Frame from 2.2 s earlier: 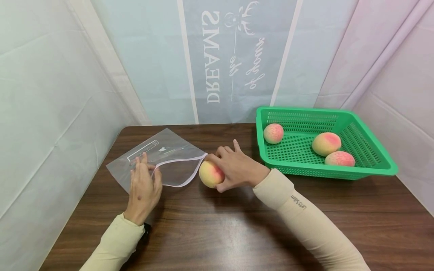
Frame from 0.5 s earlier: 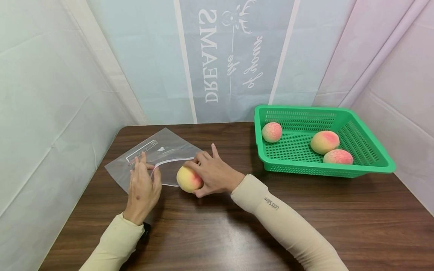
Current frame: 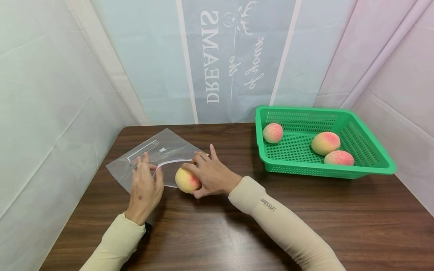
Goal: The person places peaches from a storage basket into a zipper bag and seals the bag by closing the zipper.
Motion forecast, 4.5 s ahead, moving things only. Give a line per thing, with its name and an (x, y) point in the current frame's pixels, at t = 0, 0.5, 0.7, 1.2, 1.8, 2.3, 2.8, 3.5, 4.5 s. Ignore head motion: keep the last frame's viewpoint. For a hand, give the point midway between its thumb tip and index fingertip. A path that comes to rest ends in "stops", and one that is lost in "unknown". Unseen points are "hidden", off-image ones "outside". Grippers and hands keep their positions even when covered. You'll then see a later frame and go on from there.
yellow-pink peach: (188, 179) (185, 177) (183, 177) (180, 175) (178, 172) (174, 166) (172, 162) stops
right hand: (189, 181) (186, 180) (184, 181) (180, 179) (177, 174) (176, 169) (174, 164) (174, 167) (184, 174)

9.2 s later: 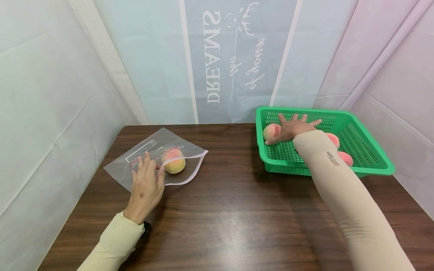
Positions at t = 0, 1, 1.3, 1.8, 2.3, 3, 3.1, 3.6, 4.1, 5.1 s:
right hand: (277, 128) (276, 129) (275, 129) (276, 128) (278, 130) (277, 131) (277, 131) (279, 138) (281, 137) (278, 128)

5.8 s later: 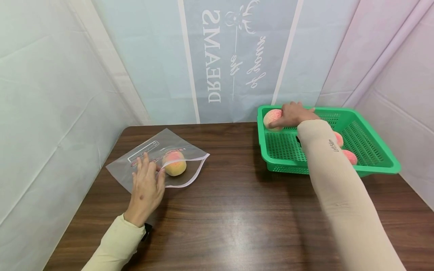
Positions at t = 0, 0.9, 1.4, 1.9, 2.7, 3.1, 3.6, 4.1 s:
speckled pink peach: (274, 120) (272, 116) (266, 116) (258, 118) (244, 127) (238, 131) (230, 138) (225, 145)
right hand: (281, 122) (278, 116) (272, 117) (263, 118) (249, 127) (242, 130) (233, 138) (229, 145)

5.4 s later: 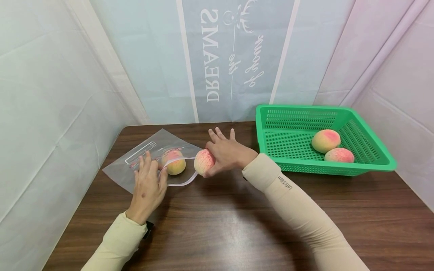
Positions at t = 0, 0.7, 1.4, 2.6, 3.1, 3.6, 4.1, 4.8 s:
yellow-pink peach: (174, 163) (174, 163) (174, 163) (174, 163) (170, 158) (169, 156) stops
speckled pink peach: (205, 163) (200, 170) (191, 177) (183, 178) (180, 175) (178, 171) (179, 168) (180, 165)
right hand: (208, 164) (202, 171) (193, 179) (186, 179) (180, 174) (181, 175) (181, 174) (182, 169)

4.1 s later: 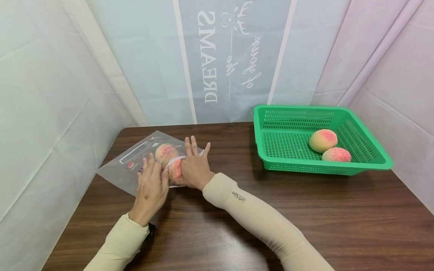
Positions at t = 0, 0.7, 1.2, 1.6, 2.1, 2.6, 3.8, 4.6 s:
right hand: (180, 175) (181, 170) (180, 170) (182, 171) (185, 171) (190, 170) (206, 165) (220, 162)

